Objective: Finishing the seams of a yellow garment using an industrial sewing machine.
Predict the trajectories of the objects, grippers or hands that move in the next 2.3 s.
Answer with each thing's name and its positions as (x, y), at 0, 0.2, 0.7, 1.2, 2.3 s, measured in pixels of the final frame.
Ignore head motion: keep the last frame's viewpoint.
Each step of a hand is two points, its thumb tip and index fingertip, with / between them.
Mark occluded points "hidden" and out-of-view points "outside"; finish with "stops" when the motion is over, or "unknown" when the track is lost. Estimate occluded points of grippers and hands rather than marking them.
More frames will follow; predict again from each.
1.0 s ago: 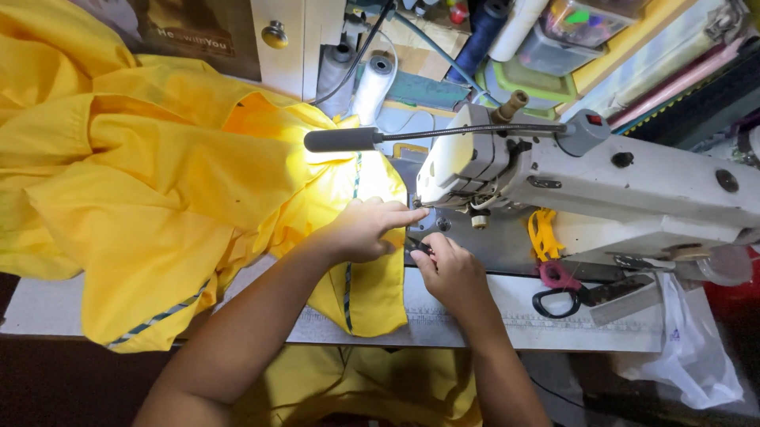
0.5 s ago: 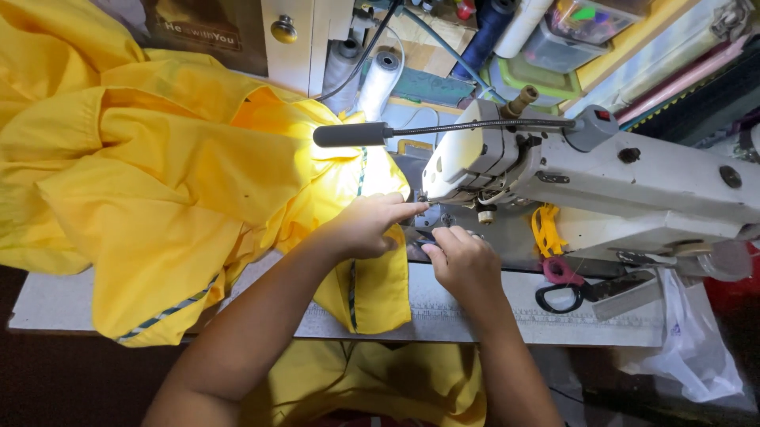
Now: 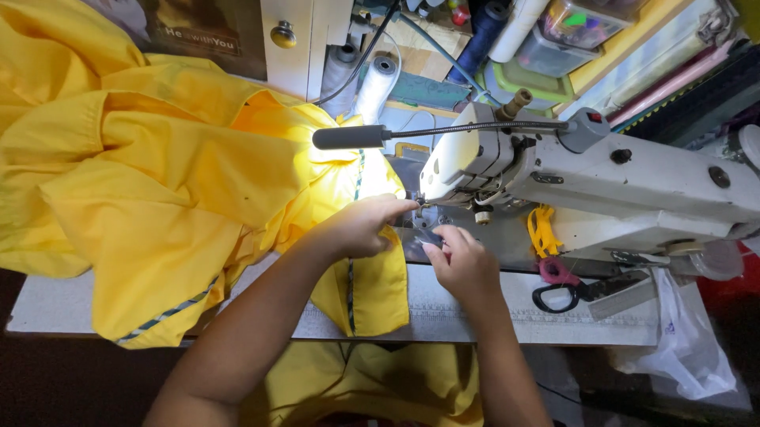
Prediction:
small black thread snips: (432, 243) (419, 246) (442, 248) (444, 284) (430, 234)
left hand: (388, 243)/(416, 205) (388, 242)/(414, 204) (386, 247)/(397, 230) (406, 243)/(403, 241) (402, 245)/(368, 243)
right hand: (423, 248)/(435, 236) (399, 251)/(407, 222) (424, 240)/(423, 243) (421, 277)/(423, 280) (418, 248)/(426, 238)

